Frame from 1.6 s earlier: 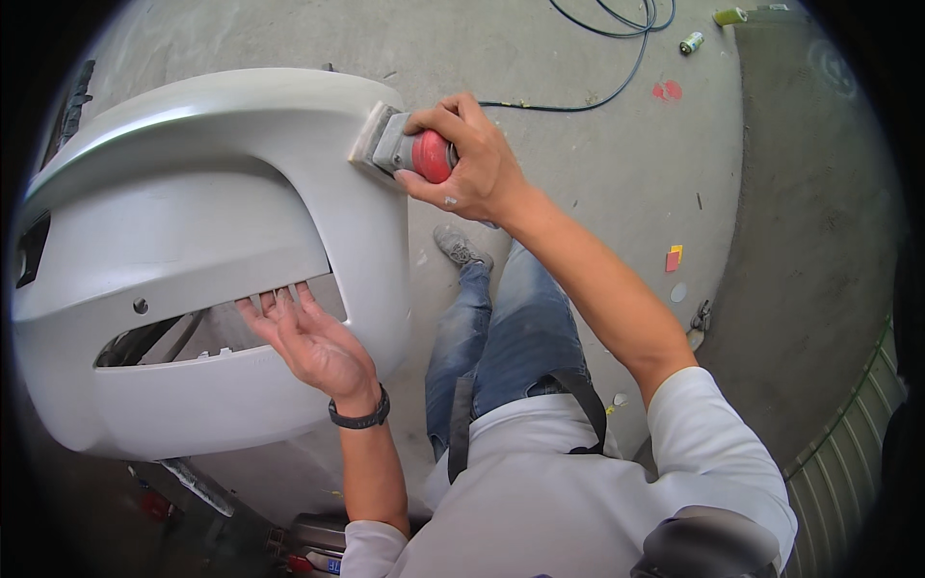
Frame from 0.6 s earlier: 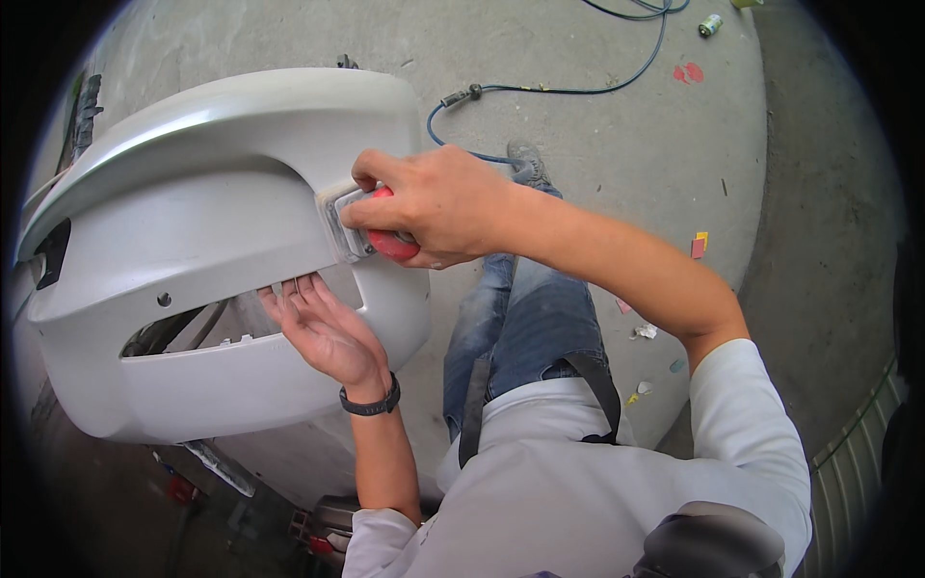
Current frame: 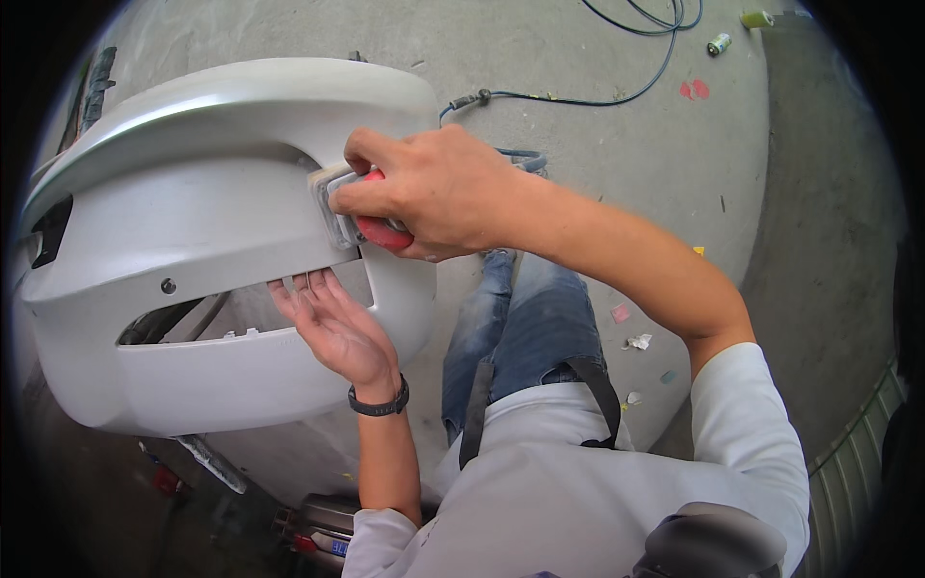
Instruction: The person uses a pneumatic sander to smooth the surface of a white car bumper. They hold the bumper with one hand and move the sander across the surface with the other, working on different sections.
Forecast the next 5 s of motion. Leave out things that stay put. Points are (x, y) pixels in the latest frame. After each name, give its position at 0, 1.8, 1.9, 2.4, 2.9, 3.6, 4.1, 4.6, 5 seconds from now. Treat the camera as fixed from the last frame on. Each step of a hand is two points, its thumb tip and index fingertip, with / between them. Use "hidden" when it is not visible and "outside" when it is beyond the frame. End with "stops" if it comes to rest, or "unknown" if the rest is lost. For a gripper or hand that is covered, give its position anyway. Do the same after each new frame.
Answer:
red and gray pneumatic sander: (358, 210) (332, 190) (336, 186) (418, 167) (430, 222) (408, 218) (423, 198) (445, 199) (382, 187)
right hand: (386, 220)/(351, 202) (367, 200)/(335, 187) (373, 196)/(327, 185) (435, 198)/(417, 155) (445, 251)/(424, 224) (425, 247)/(406, 211) (434, 227)/(417, 189) (452, 226)/(442, 187) (407, 218)/(378, 186)

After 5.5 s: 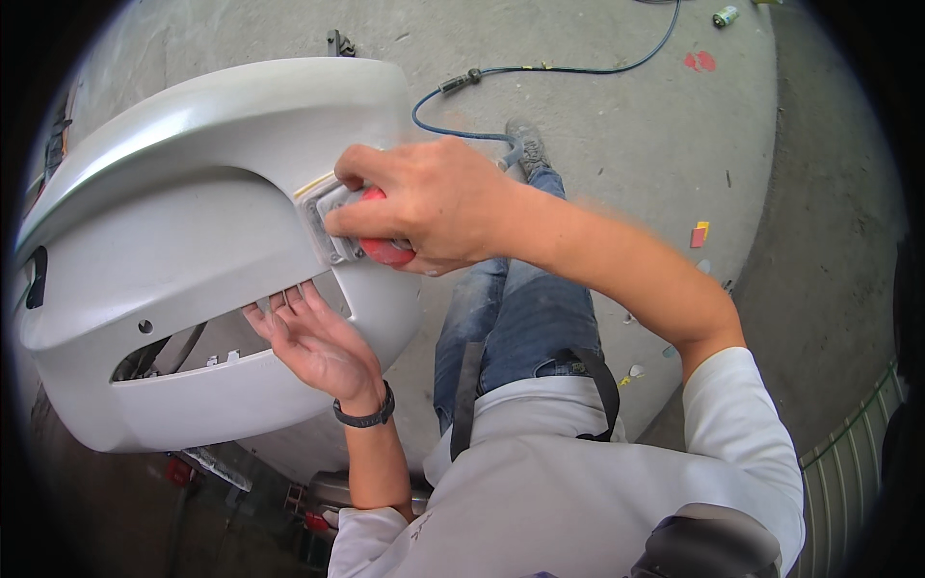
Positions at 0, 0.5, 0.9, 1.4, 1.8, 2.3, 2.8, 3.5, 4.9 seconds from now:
red and gray pneumatic sander: (356, 223) (340, 216) (381, 251) (389, 235) (371, 176) (241, 136) (320, 96) (123, 174) (189, 88)
left hand: (264, 319)/(245, 274) (263, 321)/(246, 277) (267, 318)/(244, 276) (265, 320)/(245, 277) (270, 317)/(248, 278) (302, 305)/(273, 268) (361, 185)/(424, 109) (172, 237)/(135, 128) (233, 178)/(217, 55)
right hand: (380, 244)/(345, 234) (385, 231)/(329, 222) (405, 271)/(375, 262) (410, 242)/(376, 229) (392, 207)/(360, 175) (284, 150)/(240, 145) (360, 131)/(300, 106) (164, 187)/(129, 183) (249, 130)/(204, 121)

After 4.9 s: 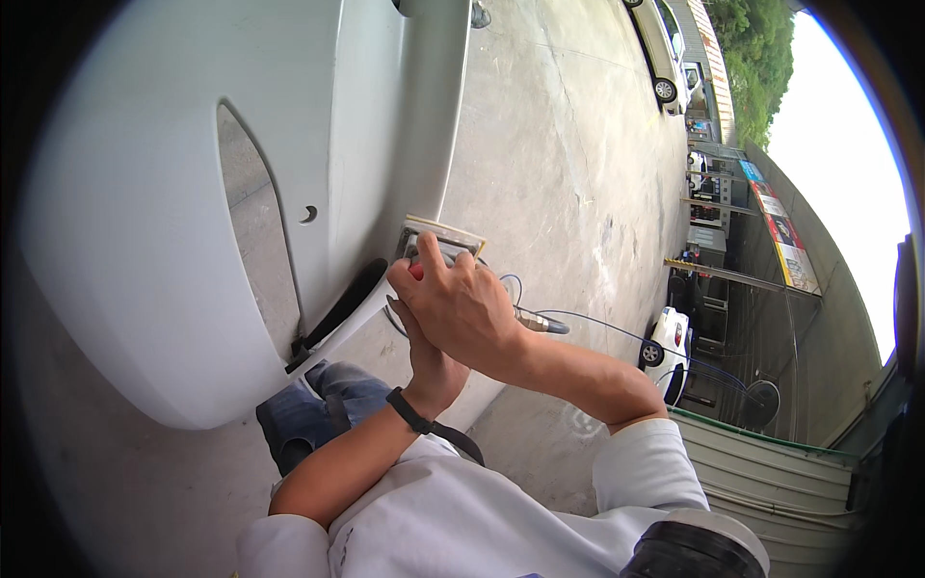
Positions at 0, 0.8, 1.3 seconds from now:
red and gray pneumatic sander: (434, 256) (451, 109) (432, 229)
left hand: (395, 306)/(444, 267) (388, 290)/(391, 256) (338, 301)/(280, 251)
right hand: (404, 295)/(414, 269) (461, 142)/(449, 76) (430, 246)/(408, 224)

